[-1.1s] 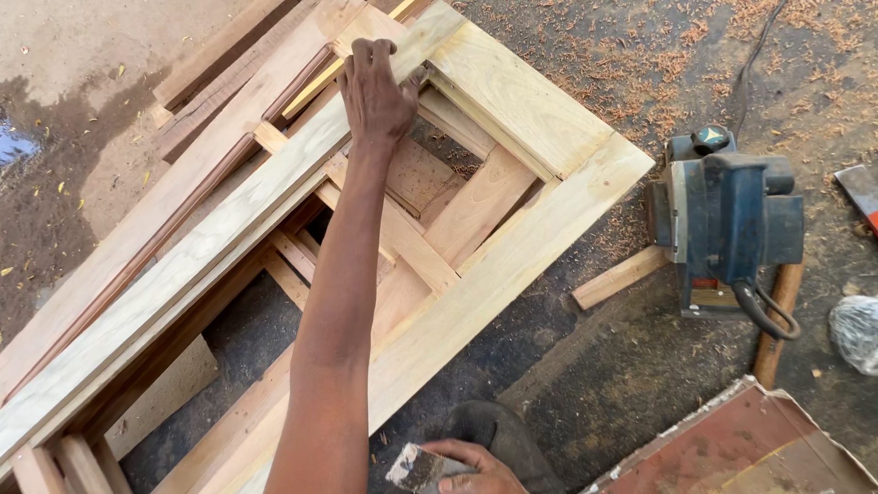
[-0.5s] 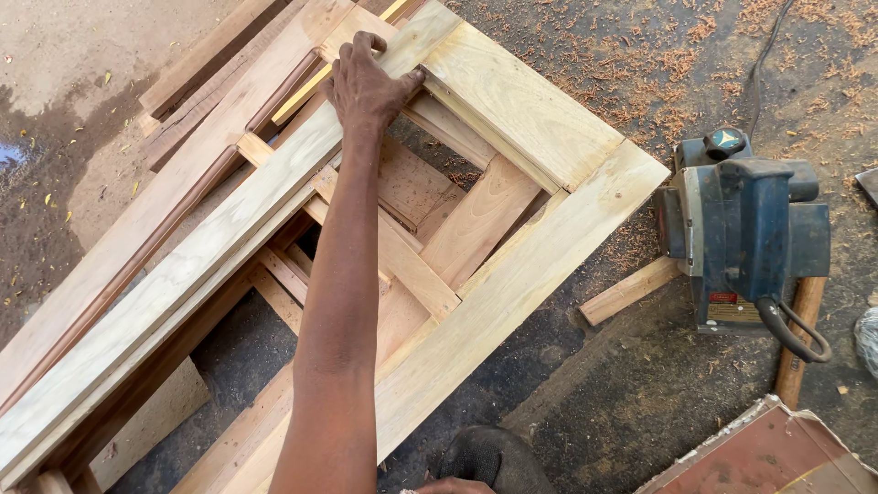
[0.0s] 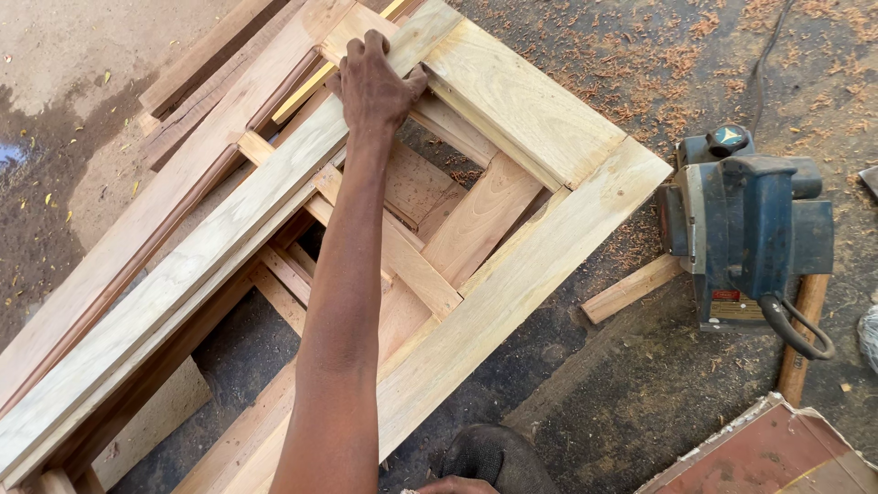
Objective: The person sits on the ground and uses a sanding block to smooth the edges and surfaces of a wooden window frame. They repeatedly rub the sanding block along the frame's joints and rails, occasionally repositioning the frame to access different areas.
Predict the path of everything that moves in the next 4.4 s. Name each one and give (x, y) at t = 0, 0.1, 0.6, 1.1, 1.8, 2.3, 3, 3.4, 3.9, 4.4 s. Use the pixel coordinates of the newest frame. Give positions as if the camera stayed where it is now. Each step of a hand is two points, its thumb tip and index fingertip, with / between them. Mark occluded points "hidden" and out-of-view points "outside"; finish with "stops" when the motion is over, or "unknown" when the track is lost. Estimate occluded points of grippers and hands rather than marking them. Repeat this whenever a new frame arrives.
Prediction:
long pale wooden window frame: (268, 327) (268, 327) (268, 327) (268, 327) (268, 327) (268, 327) (293, 330) (284, 350) (134, 449) (148, 380)
flat metal putty scraper: hidden hidden (422, 478) outside outside outside outside outside outside outside
left hand: (422, 76)/(385, 51) (415, 76)/(384, 50) (365, 123)/(364, 101) outside outside outside outside outside outside outside
right hand: (446, 492)/(426, 464) (445, 491)/(426, 462) (452, 486)/(433, 452) outside/(432, 478) outside outside outside outside outside outside

